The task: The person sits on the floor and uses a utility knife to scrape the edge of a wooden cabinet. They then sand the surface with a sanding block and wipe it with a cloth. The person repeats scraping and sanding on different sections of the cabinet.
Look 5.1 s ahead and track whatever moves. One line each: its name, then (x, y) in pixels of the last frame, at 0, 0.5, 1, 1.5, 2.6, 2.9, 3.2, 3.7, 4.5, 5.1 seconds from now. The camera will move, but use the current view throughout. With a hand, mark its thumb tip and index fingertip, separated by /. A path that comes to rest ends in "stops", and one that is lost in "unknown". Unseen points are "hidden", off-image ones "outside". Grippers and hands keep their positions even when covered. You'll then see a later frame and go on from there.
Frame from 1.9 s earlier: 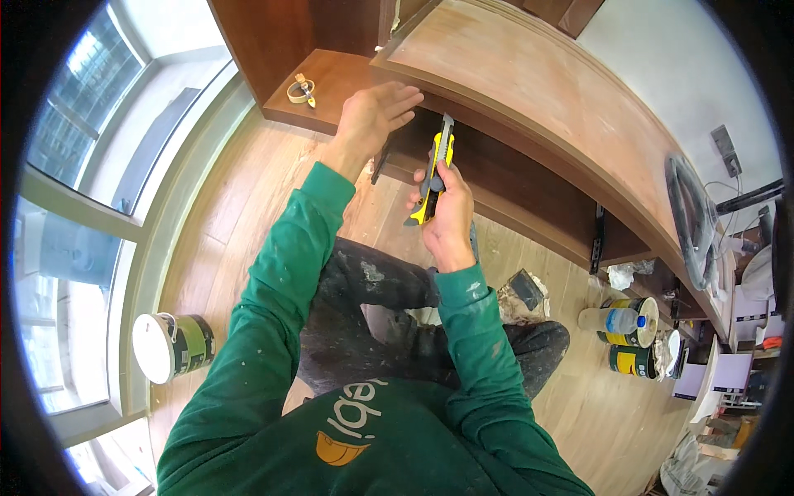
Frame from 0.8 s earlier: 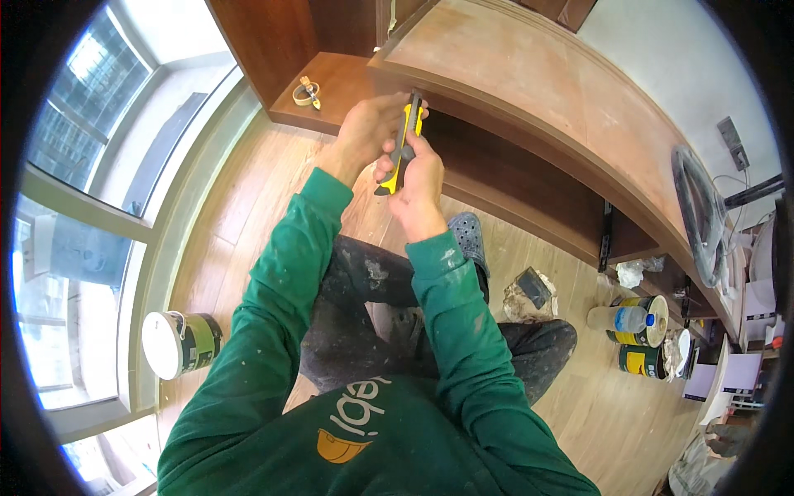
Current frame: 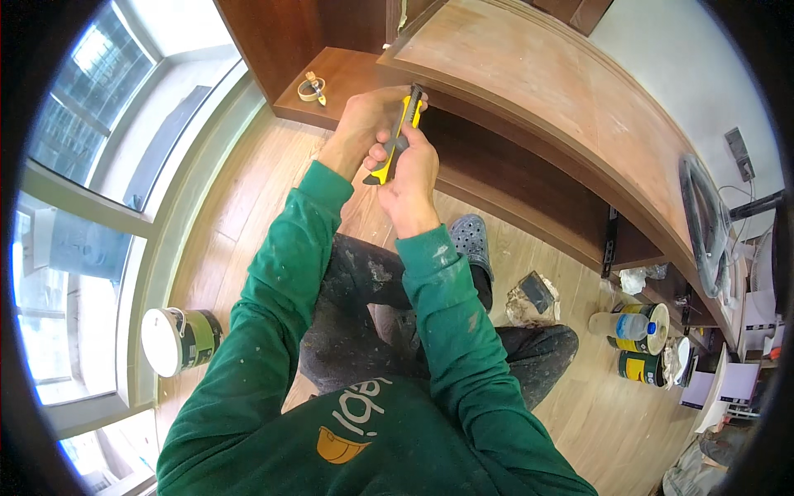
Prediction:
yellow and black utility knife: (398, 136) (386, 134) (390, 133) (465, 228) (601, 290) (583, 277) stops
dark gray sanding pad: (536, 293) (536, 293) (536, 293) (536, 293) (536, 293) (531, 288) (541, 285) (504, 210) (478, 155) (411, 96)
left hand: (401, 89)/(418, 99) (382, 85)/(398, 90) (389, 92)/(407, 100) (380, 87)/(391, 85) (337, 57)/(342, 56) (375, 74)/(395, 78) (362, 75)/(371, 73) (436, 98)/(442, 95) (436, 130)/(443, 129) (395, 78)/(392, 79)
right hand: (408, 124)/(396, 125) (394, 120)/(384, 123) (399, 119)/(389, 123) (464, 221)/(453, 220) (585, 287)/(586, 291) (528, 299)/(541, 280) (541, 295)/(552, 287) (502, 211)/(504, 197) (467, 164)/(474, 158) (502, 120)/(505, 88)

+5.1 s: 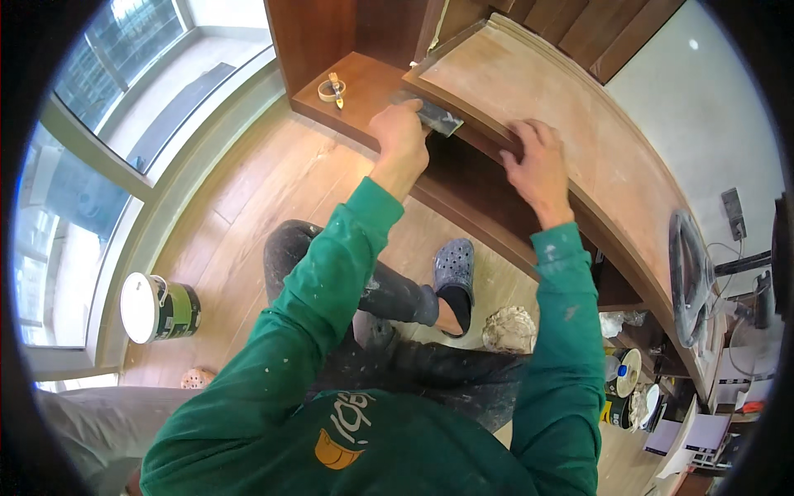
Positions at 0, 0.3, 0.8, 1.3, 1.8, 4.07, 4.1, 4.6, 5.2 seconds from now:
dark gray sanding pad: (431, 115) (439, 122) (479, 145) (451, 127) (451, 157) (508, 169) (511, 170) (498, 157) (411, 180)
left hand: (418, 95)/(414, 95) (417, 104)/(414, 106) (461, 128)/(462, 126) (451, 121)/(452, 115) (433, 144)/(445, 128) (457, 129)/(454, 122) (460, 132)/(458, 126) (490, 149)/(491, 145) (391, 164)/(398, 154)
right hand: (510, 153)/(519, 124) (541, 178)/(549, 142) (550, 182)/(552, 144) (552, 184)/(558, 148) (551, 182)/(556, 148) (550, 183)/(554, 150) (550, 183)/(554, 151) (552, 183)/(556, 150) (502, 148)/(510, 132)

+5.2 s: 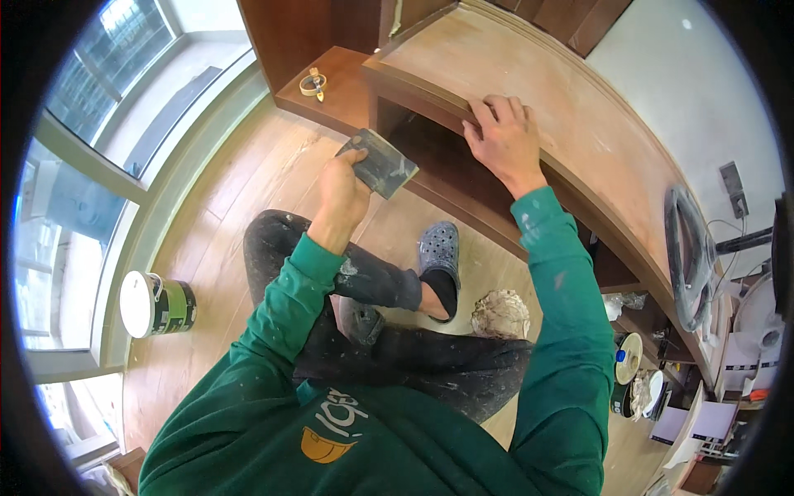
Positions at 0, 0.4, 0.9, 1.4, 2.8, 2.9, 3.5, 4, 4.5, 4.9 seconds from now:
dark gray sanding pad: (378, 164) (389, 156) (425, 120) (375, 104) (394, 97) (383, 94) (395, 124) (405, 107) (484, 150) (465, 217)
left hand: (361, 151)/(368, 140) (373, 140)/(375, 133) (411, 103)/(407, 99) (359, 88)/(357, 84) (380, 77)/(380, 77) (375, 82)/(371, 80) (393, 106)/(395, 105) (392, 86)/(390, 83) (487, 136)/(489, 135) (450, 226)/(461, 207)
right hand: (470, 125)/(477, 108) (419, 96)/(426, 87) (485, 104)/(492, 104) (523, 126)/(530, 128) (538, 132)/(539, 130) (528, 127)/(529, 125) (534, 129)/(532, 127) (534, 132)/(533, 132) (536, 117)/(535, 117) (455, 224)/(460, 206)

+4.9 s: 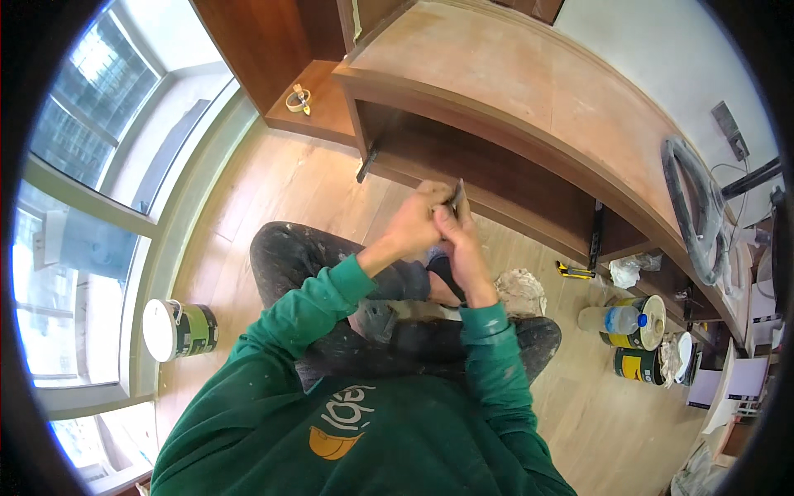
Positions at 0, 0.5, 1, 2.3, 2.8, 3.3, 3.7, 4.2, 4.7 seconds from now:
dark gray sanding pad: (457, 198) (465, 244) (503, 172) (503, 144) (426, 116) (539, 176) (546, 163) (557, 169) (510, 162)
left hand: (443, 210)/(451, 189) (343, 86)/(354, 83) (426, 107)/(439, 107) (345, 67)/(349, 72) (349, 67)/(356, 73) (458, 99)/(461, 111) (430, 85)/(431, 101) (418, 86)/(413, 94) (327, 67)/(326, 75)
right hand: (446, 206)/(451, 189) (473, 228)/(458, 222) (514, 162)/(510, 155) (503, 134)/(499, 130) (435, 114)/(433, 113) (543, 173)/(549, 168) (543, 152)/(549, 156) (560, 158)/(555, 156) (510, 160)/(511, 157)

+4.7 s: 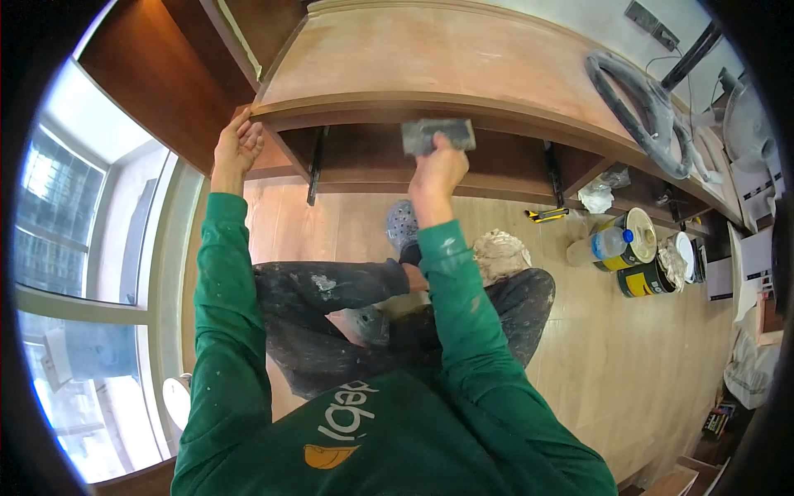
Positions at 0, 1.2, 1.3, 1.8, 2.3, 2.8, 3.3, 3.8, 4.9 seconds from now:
dark gray sanding pad: (438, 135) (319, 143) (307, 130) (296, 130) (292, 127) (276, 128) (449, 224) (514, 264) (527, 132)
left hand: (246, 112)/(249, 119) (260, 109)/(260, 115) (261, 108)/(259, 111) (264, 108)/(263, 109) (263, 109)/(264, 105) (263, 108)/(262, 110) (252, 106)/(277, 118) (300, 103)/(308, 113) (405, 89)/(400, 101)
right hand: (438, 133)/(438, 131) (317, 138)/(318, 133) (304, 126)/(304, 123) (288, 125)/(292, 119) (278, 125)/(283, 119) (263, 125)/(268, 119) (447, 225)/(449, 223) (516, 266)/(515, 263) (531, 126)/(527, 123)

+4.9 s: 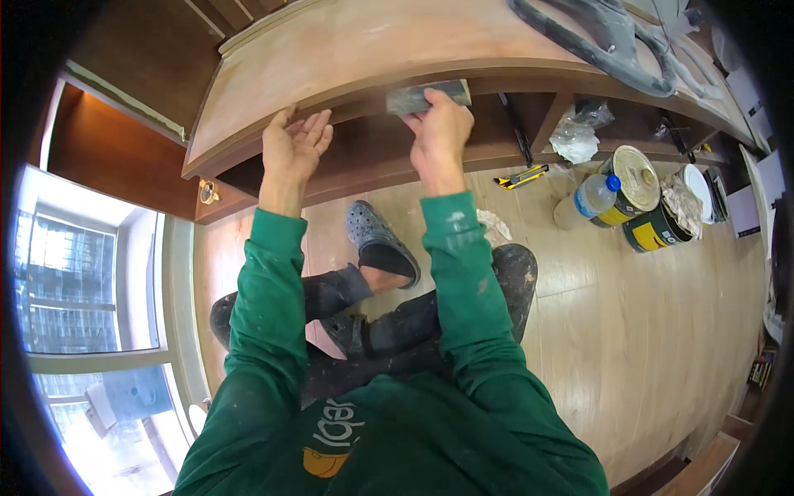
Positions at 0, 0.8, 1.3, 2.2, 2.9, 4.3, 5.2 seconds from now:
dark gray sanding pad: (428, 97) (477, 193) (397, 149) (391, 125) (317, 148) (481, 252) (379, 379)
crumpled stained cloth: (494, 227) (494, 227) (494, 227) (494, 227) (494, 227) (463, 239) (347, 297)
left hand: (291, 105)/(301, 115) (368, 132)/(375, 131) (300, 137)/(303, 137) (216, 119)/(202, 136) (218, 119)/(205, 134) (303, 133)/(311, 138) (304, 256)/(295, 236)
right hand: (428, 89)/(426, 87) (484, 189)/(481, 188) (403, 144)/(397, 134) (382, 113)/(385, 116) (300, 141)/(309, 145) (473, 234)/(488, 211) (337, 282)/(346, 245)

